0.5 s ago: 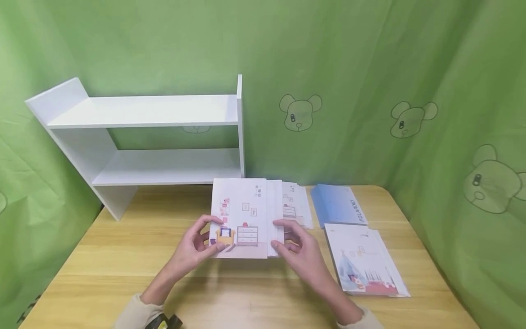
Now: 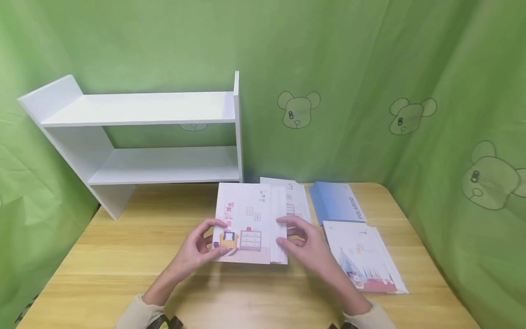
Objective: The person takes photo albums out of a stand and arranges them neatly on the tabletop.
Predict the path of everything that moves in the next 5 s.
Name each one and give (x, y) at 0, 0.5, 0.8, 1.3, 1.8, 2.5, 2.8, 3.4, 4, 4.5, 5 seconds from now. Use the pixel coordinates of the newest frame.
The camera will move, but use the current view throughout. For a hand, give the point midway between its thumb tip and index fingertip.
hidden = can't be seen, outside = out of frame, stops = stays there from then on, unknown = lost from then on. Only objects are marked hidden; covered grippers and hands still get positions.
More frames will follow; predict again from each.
stack of white photo albums with room illustration: (250, 223) (253, 226) (255, 228) (256, 232) (261, 237) (264, 243) (265, 246) (267, 249) (273, 253) (278, 253) (286, 254)
left hand: (239, 237) (244, 240) (246, 242) (249, 245) (252, 249) (255, 255) (257, 258) (258, 261) (264, 264) (271, 264) (277, 265)
right hand: (290, 230) (293, 231) (294, 231) (295, 235) (298, 240) (302, 245) (303, 248) (304, 251) (309, 253) (313, 253) (320, 254)

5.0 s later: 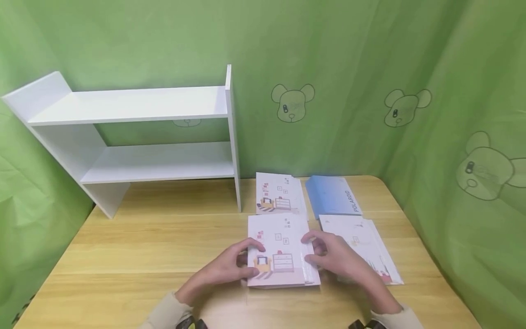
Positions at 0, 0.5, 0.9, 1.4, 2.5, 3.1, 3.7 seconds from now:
left hand: (274, 260) (278, 260) (278, 259) (280, 259) (278, 258) (276, 257) (259, 237)
right hand: (316, 249) (320, 249) (320, 249) (321, 249) (321, 252) (320, 252) (316, 231)

